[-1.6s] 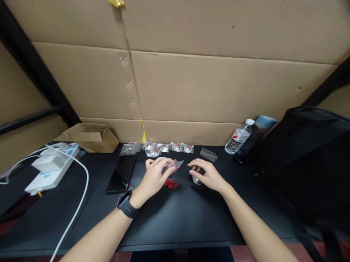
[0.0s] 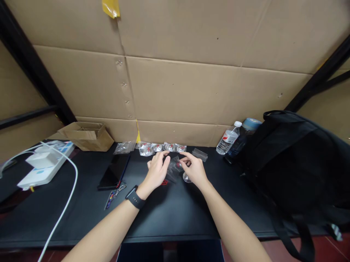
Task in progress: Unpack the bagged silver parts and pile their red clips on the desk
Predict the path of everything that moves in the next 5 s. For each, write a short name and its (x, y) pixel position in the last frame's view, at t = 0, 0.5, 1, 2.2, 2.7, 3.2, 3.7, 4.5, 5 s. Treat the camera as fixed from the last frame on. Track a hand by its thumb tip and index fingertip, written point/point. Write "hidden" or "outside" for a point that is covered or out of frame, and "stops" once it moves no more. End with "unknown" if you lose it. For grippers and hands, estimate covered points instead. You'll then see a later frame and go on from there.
small clear plastic bag: (174, 168) (177, 167) (185, 157) (176, 165) (122, 142) (123, 149) hidden hidden hidden
empty clear plastic bag: (200, 154) (200, 154) (200, 154) (200, 154) (197, 155) (178, 153) (122, 135) (123, 149) (123, 149)
left hand: (168, 157)/(170, 154) (169, 164)/(172, 165) (170, 167)/(173, 167) (170, 170)/(177, 161) (124, 144)/(123, 145) (162, 161)/(163, 150) (116, 139)/(118, 135) (140, 150)/(143, 141) (169, 163)/(171, 160)
right hand: (182, 162)/(179, 155) (185, 159)/(182, 157) (191, 153)/(190, 153) (179, 161)/(185, 153) (197, 160)/(198, 152) (186, 158)/(184, 159) (180, 166)/(178, 159) (177, 166)/(178, 160) (178, 160)/(182, 157)

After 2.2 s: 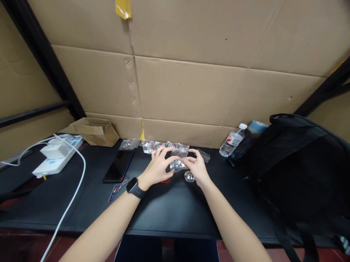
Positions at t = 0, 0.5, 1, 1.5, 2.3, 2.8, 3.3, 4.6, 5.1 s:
small clear plastic bag: (178, 163) (127, 138) (128, 144) hidden hidden hidden hidden hidden hidden
round silver metal part: (181, 163) (181, 163) (181, 163) (181, 162) (181, 162) (183, 158) (178, 163) (182, 168) (178, 174)
empty clear plastic bag: (205, 156) (200, 155) (180, 151) (127, 132) (128, 144) (128, 144) hidden hidden hidden
small red clip: hidden hidden hidden hidden hidden (181, 153) (177, 164) (179, 169) (172, 168)
left hand: (172, 168)/(179, 159) (128, 140)/(128, 141) (164, 158)/(166, 147) (121, 135)/(123, 131) (143, 146)/(147, 138) (171, 160)/(174, 157) (173, 164)/(174, 164) (169, 164)/(174, 162) (170, 166)/(169, 167)
right hand: (181, 159)/(188, 152) (200, 159)/(200, 152) (189, 157)/(186, 158) (182, 165)/(180, 157) (179, 164)/(180, 159) (180, 158)/(184, 155) (175, 169)/(177, 158) (180, 165)/(178, 166) (180, 173)/(179, 173)

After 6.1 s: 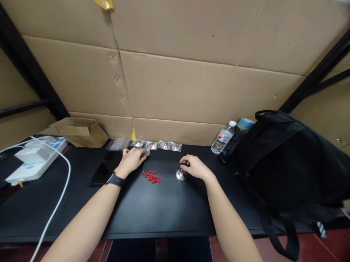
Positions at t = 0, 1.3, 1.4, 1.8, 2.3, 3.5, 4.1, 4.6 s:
small clear plastic bag: (145, 152) (168, 157) (168, 158) (164, 159) (161, 158) (168, 160) (170, 158) (166, 160)
left hand: (145, 156)/(146, 153) (169, 162)/(171, 158) (169, 163)/(170, 159) (167, 160)/(167, 158) (162, 153)/(163, 154) (168, 160)/(167, 162) (165, 159)/(168, 159) (161, 154)/(164, 152)
right hand: (182, 166)/(180, 164) (171, 159)/(171, 156) (171, 159)/(172, 157) (172, 159)/(172, 156) (170, 159)/(173, 154) (172, 159)/(174, 153) (169, 162)/(170, 161) (175, 158)/(173, 158)

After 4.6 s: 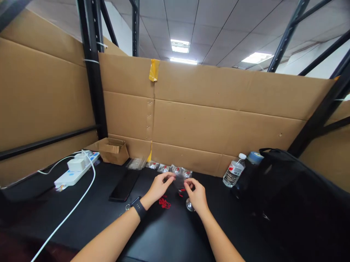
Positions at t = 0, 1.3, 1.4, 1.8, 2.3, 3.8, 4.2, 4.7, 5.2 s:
small clear plastic bag: (179, 183) (140, 163) (140, 162) (138, 162) (138, 162) hidden hidden hidden hidden
round silver metal part: (182, 192) (179, 197) (178, 198) (179, 197) (180, 199) (183, 191) (193, 194) (191, 202) (191, 204)
small red clip: hidden hidden hidden hidden (182, 200) (176, 191) (167, 196) hidden hidden
left hand: (174, 178)/(176, 176) (135, 161)/(136, 162) (137, 161)/(138, 161) (148, 163)/(150, 160) (171, 182)/(174, 183) (175, 190)/(175, 191) (165, 192)/(164, 193) (173, 197)/(180, 202) (176, 193)/(174, 196)
right hand: (186, 183)/(184, 184) (178, 205)/(175, 189) (179, 208)/(175, 192) (178, 207)/(176, 195) (181, 208)/(177, 193) (182, 198)/(179, 187) (192, 203)/(189, 191) (190, 201)/(187, 194) (182, 203)/(180, 187)

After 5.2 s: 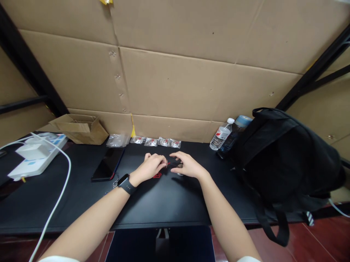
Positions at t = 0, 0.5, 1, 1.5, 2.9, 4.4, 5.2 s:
round silver metal part: (169, 164) (174, 162) (183, 157) (180, 169) stops
small clear plastic bag: (176, 144) (176, 144) (176, 144) (176, 144) (172, 156) (167, 150) (117, 140)
round silver metal part: (176, 144) (176, 144) (176, 144) (176, 144) (174, 154) (173, 160) (174, 160)
small red clip: (166, 165) (168, 162) (161, 165) (158, 171) hidden hidden hidden
left hand: (165, 163)/(164, 166) (166, 162)/(166, 163) (160, 164)/(159, 166) (157, 166)/(160, 170) (162, 162)/(164, 161) (160, 156)/(162, 157) (123, 141)/(121, 140)
right hand: (172, 171)/(170, 158) (171, 169)/(168, 160) (180, 164)/(177, 155) (180, 174)/(177, 165) (178, 150)/(177, 152) (175, 151)/(173, 144) (173, 166)/(170, 157)

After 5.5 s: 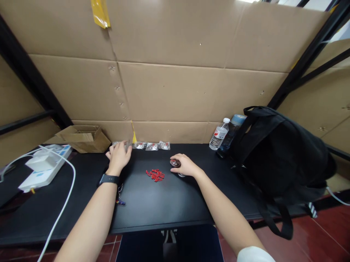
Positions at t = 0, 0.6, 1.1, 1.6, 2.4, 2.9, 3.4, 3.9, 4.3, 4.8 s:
round silver metal part: (175, 163) (173, 160) (171, 160) (171, 161) (175, 166) (180, 170) (181, 171) (182, 175) stops
small red clip: hidden (174, 160) (170, 160) (170, 161) (166, 170) (160, 172) (160, 173) hidden hidden hidden
left hand: (131, 146)/(128, 142) (161, 159)/(163, 159) (166, 163)/(166, 161) (167, 165)/(167, 164) (162, 170)/(162, 171) (156, 172)/(156, 172) (156, 173)/(157, 172) (158, 174)/(160, 173) (161, 172)/(165, 169) (162, 170)/(165, 169)
right hand: (173, 169)/(170, 161) (170, 166)/(170, 158) (166, 164)/(168, 156) (166, 167)/(167, 158) (175, 173)/(171, 166) (182, 176)/(177, 169) (183, 178)/(178, 169) (178, 168)/(176, 166) (180, 163)/(177, 160) (185, 157)/(181, 156)

